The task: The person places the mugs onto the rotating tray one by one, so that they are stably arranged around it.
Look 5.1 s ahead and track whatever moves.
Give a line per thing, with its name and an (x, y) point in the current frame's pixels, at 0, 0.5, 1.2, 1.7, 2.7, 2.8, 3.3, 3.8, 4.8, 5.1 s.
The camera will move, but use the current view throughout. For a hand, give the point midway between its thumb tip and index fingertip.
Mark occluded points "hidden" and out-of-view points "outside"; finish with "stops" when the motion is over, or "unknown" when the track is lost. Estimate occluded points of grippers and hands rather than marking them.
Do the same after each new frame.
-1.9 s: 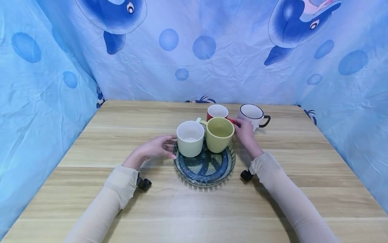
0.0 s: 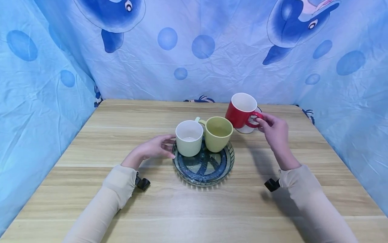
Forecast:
red mug: (241, 111) (249, 122) (250, 135) (246, 142) (232, 152) (230, 153) (222, 154) (220, 157) stops
right hand: (255, 116) (263, 128) (266, 141) (264, 147) (250, 154) (248, 154) (240, 154) (237, 154) (231, 144) (231, 144)

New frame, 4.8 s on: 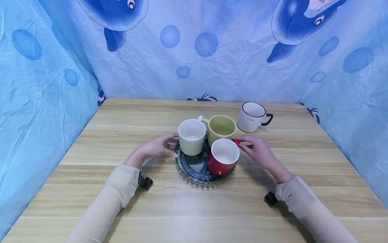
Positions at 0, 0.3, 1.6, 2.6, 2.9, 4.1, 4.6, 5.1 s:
red mug: (223, 157) (223, 158) (224, 156) (226, 144) (225, 144) (222, 137) (222, 137) (219, 135)
olive green mug: (222, 129) (222, 129) (220, 128) (206, 126) (205, 126) (196, 126) (196, 126) (194, 128)
pale mint ribbed mug: (192, 137) (192, 137) (191, 138) (190, 148) (190, 149) (195, 156) (196, 157) (198, 159)
right hand: (233, 144) (234, 143) (231, 139) (232, 127) (233, 127) (271, 116) (266, 119) (267, 123)

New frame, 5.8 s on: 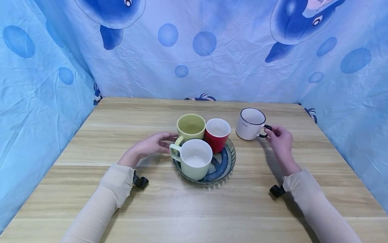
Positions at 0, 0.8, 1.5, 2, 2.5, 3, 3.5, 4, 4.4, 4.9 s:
red mug: (217, 135) (217, 135) (215, 133) (210, 129) (205, 127) (205, 127) stops
white mug with black rim and handle: (250, 124) (250, 129) (244, 135) (236, 138) (231, 137) (229, 136) (228, 135) stops
olive green mug: (192, 128) (192, 128) (190, 129) (186, 135) (185, 140) stops
pale mint ribbed mug: (196, 159) (196, 159) (199, 160) (206, 161) (211, 161) stops
right hand: (265, 129) (267, 134) (263, 140) (255, 142) (249, 143) (246, 144) (244, 145) (241, 146) (239, 146) (237, 149)

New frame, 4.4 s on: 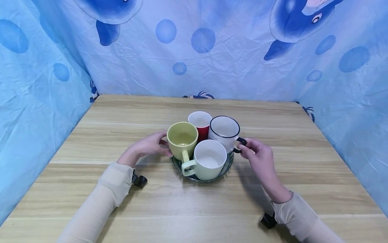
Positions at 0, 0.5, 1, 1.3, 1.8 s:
right hand: (236, 145) (235, 148) (232, 152) (231, 153) (230, 155)

